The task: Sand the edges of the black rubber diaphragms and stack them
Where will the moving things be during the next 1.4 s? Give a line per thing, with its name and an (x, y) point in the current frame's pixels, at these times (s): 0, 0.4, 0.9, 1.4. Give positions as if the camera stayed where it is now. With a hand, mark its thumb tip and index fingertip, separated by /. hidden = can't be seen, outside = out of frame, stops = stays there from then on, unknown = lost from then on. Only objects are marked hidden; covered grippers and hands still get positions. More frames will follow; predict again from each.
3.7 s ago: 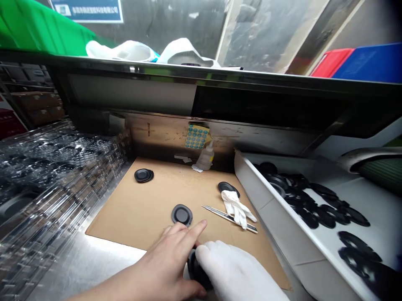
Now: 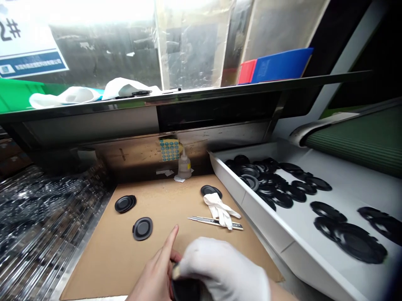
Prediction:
black oval rubber diaphragm: (185, 286) (183, 286) (183, 287) (181, 276)
beige sanding block: (178, 271) (173, 270) (183, 262) (227, 267)
left hand: outside/(173, 227) (177, 293)/(174, 229) outside/(172, 230) (174, 296)/(180, 232)
right hand: (182, 287)/(179, 290) (186, 288)/(179, 285) (189, 281)/(185, 281) (234, 267)/(230, 272)

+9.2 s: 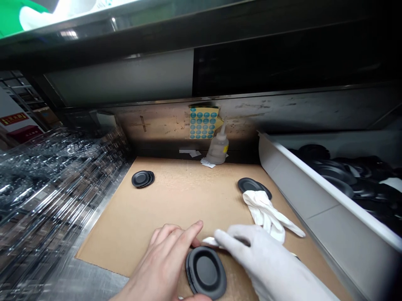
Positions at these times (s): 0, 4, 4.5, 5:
black oval rubber diaphragm: (206, 272) (202, 288) (204, 297) outside
beige sanding block: (215, 242) hidden hidden outside
left hand: outside/(203, 224) (242, 183)/(279, 180) (279, 209)/(302, 200) (211, 297)/(208, 272)

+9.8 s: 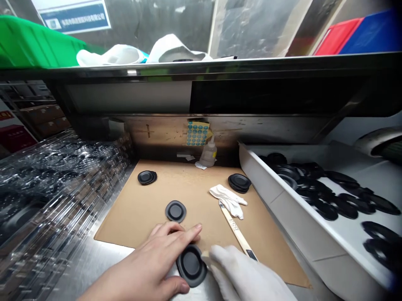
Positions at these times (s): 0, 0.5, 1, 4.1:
black oval rubber diaphragm: (192, 265) (191, 262) (194, 268) (198, 275)
left hand: (184, 291)/(201, 228) (192, 291)/(200, 222) (196, 295)/(191, 212) outside/(183, 214)

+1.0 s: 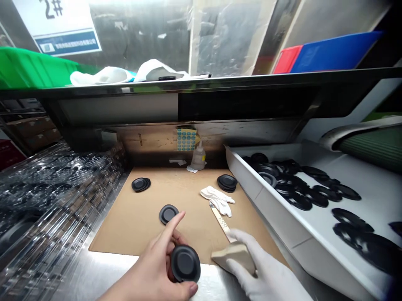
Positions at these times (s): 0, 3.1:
black oval rubber diaphragm: (185, 265) (191, 272)
left hand: (188, 290)/(182, 213) outside/(176, 216)

